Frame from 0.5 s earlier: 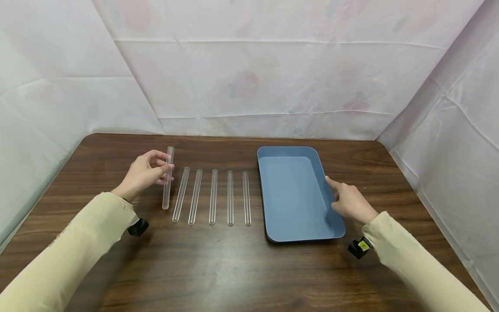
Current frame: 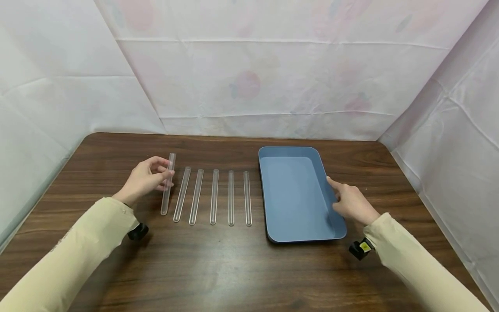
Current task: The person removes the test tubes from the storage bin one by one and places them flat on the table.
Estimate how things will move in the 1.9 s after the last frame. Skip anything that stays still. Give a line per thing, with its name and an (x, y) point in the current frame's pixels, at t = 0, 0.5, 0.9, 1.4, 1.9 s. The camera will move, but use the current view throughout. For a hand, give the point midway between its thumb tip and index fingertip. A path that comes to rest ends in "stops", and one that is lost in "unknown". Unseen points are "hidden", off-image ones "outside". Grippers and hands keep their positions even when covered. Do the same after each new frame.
left hand: (164, 168) (165, 175) (164, 175) (166, 177) (166, 179)

